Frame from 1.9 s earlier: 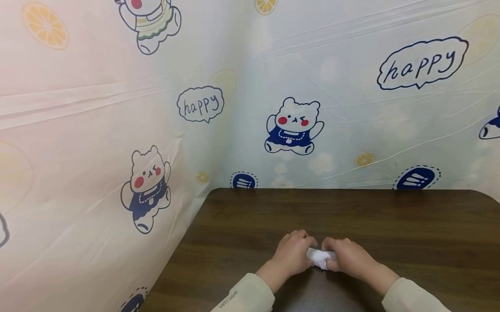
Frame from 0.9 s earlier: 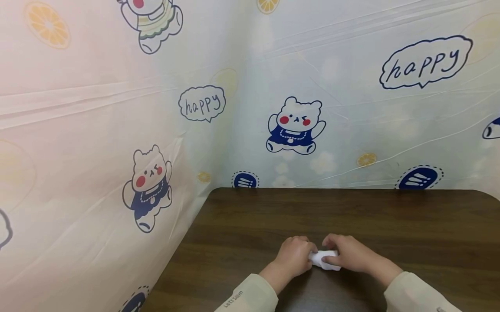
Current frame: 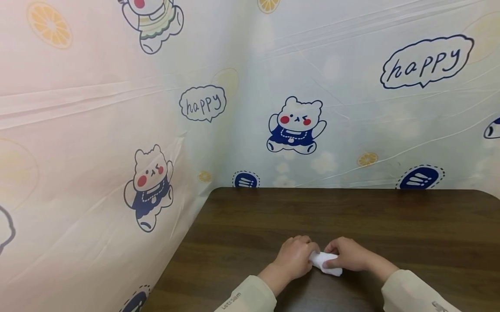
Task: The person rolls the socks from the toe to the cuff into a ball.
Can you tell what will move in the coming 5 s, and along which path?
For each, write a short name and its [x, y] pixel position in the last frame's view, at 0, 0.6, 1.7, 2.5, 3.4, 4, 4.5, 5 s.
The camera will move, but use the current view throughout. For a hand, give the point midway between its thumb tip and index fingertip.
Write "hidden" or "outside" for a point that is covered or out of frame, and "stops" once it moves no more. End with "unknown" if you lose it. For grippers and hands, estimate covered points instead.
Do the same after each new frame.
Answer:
white socks: [325, 262] [326, 255] [331, 241] [319, 237] [312, 239] [315, 254] [315, 252] [320, 246]
left hand: [307, 259] [306, 245] [311, 251] [306, 230] [302, 232] [306, 246] [308, 240] [309, 241]
right hand: [318, 262] [322, 256] [326, 241] [314, 241] [310, 243] [310, 241] [309, 246] [313, 242]

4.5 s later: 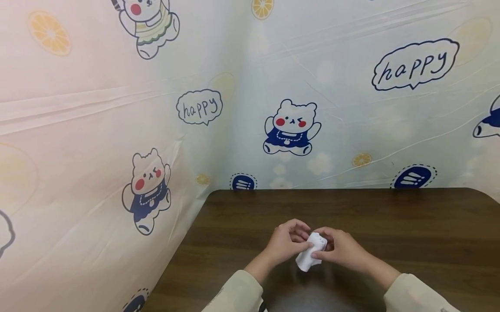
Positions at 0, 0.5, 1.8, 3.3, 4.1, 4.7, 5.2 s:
white socks: [311, 251] [316, 245] [310, 238] [317, 245] [316, 245] [313, 242] [318, 247]
left hand: [304, 239] [305, 240] [304, 240] [307, 242] [310, 248] [300, 241] [307, 246]
right hand: [305, 245] [309, 242] [311, 240] [314, 242] [314, 244] [323, 240] [317, 238]

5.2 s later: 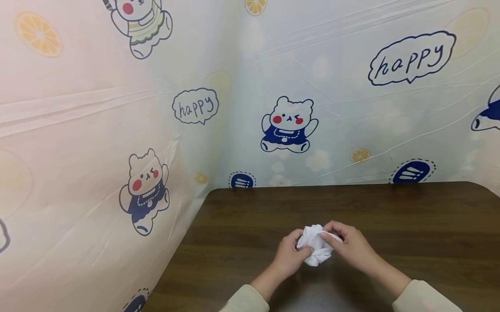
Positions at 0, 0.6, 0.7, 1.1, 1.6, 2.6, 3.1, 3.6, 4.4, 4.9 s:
white socks: [316, 244] [320, 255] [320, 256] [322, 258] [319, 251] [321, 243] stops
left hand: [305, 243] [312, 259] [315, 259] [317, 261] [309, 249] [309, 245] [314, 244] [305, 236] [299, 232] [300, 234]
right hand: [315, 236] [311, 238] [312, 239] [312, 240] [316, 237] [316, 234] [315, 236] [312, 240] [326, 245] [326, 247]

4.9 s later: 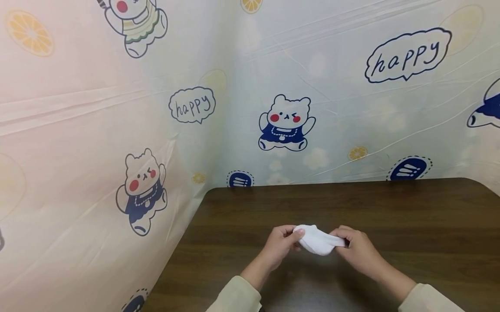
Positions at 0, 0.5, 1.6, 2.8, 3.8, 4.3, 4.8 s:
white socks: [317, 240] [316, 241] [315, 240] [315, 230] [321, 225] [321, 230] hidden
left hand: [298, 232] [298, 229] [307, 230] [304, 222] [310, 228] [310, 231] unknown
right hand: [324, 245] [322, 248] [317, 249] [322, 231] stops

